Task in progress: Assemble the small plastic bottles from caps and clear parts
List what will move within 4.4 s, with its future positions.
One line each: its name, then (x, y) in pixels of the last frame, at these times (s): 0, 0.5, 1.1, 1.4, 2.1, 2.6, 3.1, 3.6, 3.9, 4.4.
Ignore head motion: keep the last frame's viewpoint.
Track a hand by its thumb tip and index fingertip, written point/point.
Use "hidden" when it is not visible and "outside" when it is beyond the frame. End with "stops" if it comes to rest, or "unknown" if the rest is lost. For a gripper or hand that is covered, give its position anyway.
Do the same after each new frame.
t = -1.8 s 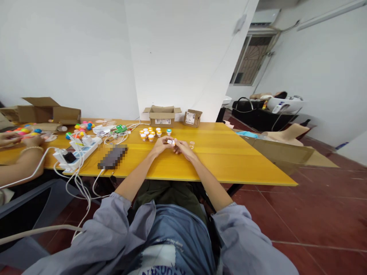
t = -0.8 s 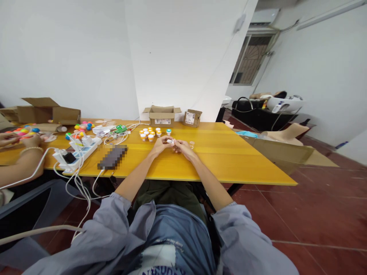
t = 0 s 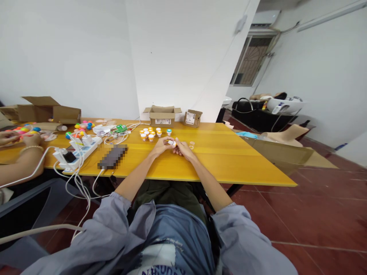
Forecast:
right hand: (170, 137)/(173, 149) (171, 138)/(171, 147) (171, 137)/(173, 148) (171, 137)/(172, 148) (171, 138)/(173, 148) (171, 137)/(172, 148) (171, 138)/(171, 147) (171, 137)/(172, 149) (175, 137)/(175, 145) (184, 144)/(185, 144)

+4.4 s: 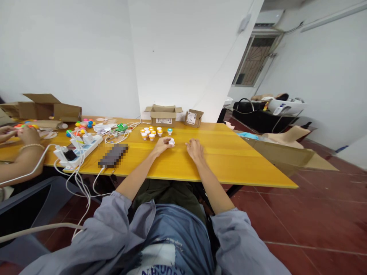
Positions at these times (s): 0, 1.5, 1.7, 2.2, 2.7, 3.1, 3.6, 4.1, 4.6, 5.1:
left hand: (174, 147)/(173, 141) (177, 148)/(174, 142) (177, 146)/(174, 142) (176, 140)/(175, 145) stops
right hand: (185, 144)/(185, 143) (174, 144)/(173, 141) (175, 144)/(174, 142) (174, 145)/(174, 142) (173, 145)/(174, 142) (173, 143)/(173, 145) (173, 146)/(173, 143) (174, 142)/(175, 149) (173, 143)/(175, 148) (171, 146)/(174, 146)

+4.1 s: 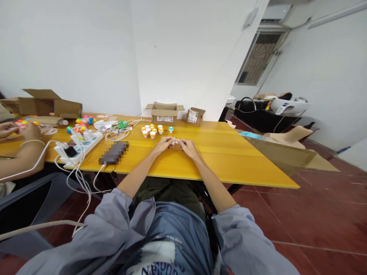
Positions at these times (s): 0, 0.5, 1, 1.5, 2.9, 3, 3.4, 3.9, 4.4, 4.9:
left hand: (177, 139)/(175, 143) (177, 139)/(175, 143) (176, 139)/(175, 143) (177, 139)/(175, 143) (179, 143)/(176, 140) (179, 144)/(176, 140) (179, 143)/(176, 143) (176, 142)/(174, 141) (172, 141)/(171, 137) (151, 129)/(146, 125)
right hand: (175, 140)/(176, 147) (174, 141)/(176, 146) (172, 144)/(175, 144) (172, 144)/(175, 143) (171, 148)/(174, 149) (171, 149)/(174, 150) (171, 148)/(171, 147) (171, 146)/(170, 143) (169, 144)/(169, 142) (163, 142)/(173, 136)

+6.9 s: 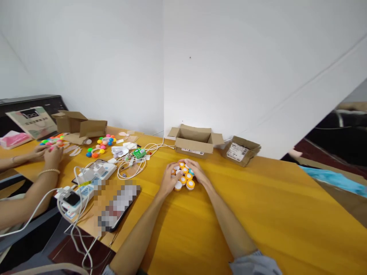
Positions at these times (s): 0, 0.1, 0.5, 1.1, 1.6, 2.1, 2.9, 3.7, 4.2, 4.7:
small white bottle with orange cap: (190, 184) (192, 185) (192, 184) (190, 177) (190, 181) (191, 181) (203, 193) (206, 200) (203, 201) (202, 200)
left hand: (182, 171)/(182, 166) (182, 171)/(182, 166) (177, 165)/(179, 159) outside outside outside (202, 206)/(199, 195) (205, 197)/(200, 199) (207, 204)/(197, 199) (208, 208)/(199, 198)
right hand: (184, 160)/(178, 163) (185, 161)/(179, 164) (194, 171)/(190, 163) (182, 180)/(182, 170) (181, 183)/(183, 171) (187, 183)/(187, 180) (206, 194)/(204, 190) (202, 203)/(202, 195) (200, 206)/(200, 195) (199, 205)/(200, 195)

